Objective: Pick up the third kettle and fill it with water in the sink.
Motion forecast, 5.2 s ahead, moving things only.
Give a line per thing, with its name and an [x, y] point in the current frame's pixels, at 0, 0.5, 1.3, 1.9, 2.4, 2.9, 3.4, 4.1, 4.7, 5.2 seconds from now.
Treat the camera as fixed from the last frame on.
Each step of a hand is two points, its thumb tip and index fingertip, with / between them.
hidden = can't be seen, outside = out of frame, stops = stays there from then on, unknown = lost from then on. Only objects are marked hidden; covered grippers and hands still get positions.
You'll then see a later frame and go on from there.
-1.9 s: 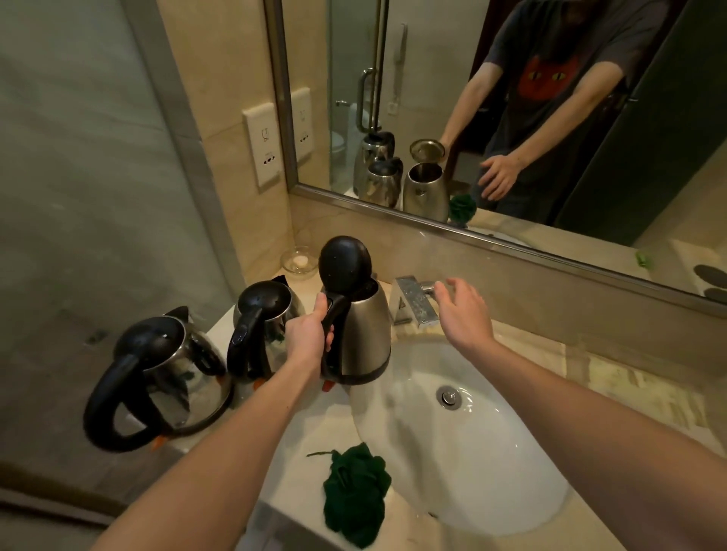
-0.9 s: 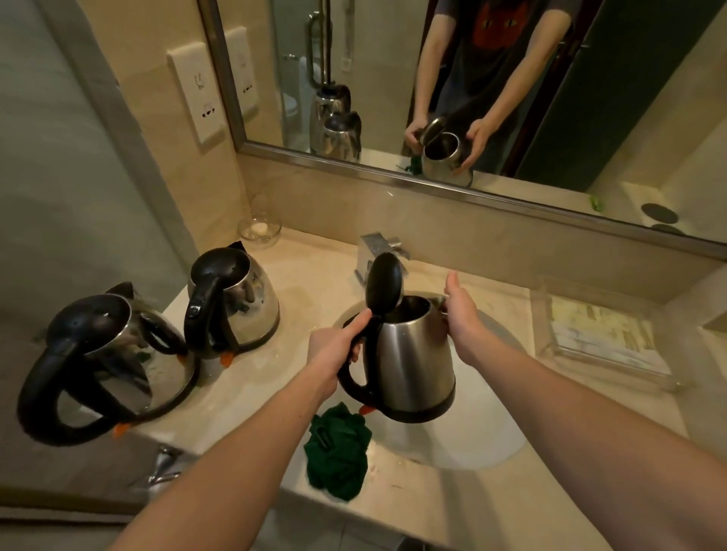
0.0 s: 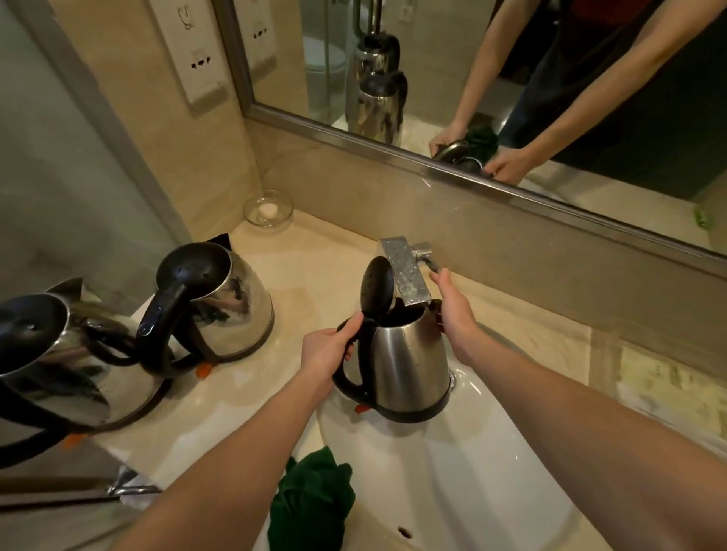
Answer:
left hand: [362, 313]/[356, 342] [367, 310]/[361, 340] [366, 310]/[363, 341] [369, 334]/[360, 351] stops
right hand: [442, 265]/[427, 275] [447, 265]/[431, 268] [446, 265]/[433, 268] [443, 285]/[431, 291] [439, 289]/[429, 295] [446, 287]/[438, 298] [455, 296]/[457, 290] [446, 303]/[449, 289] stops

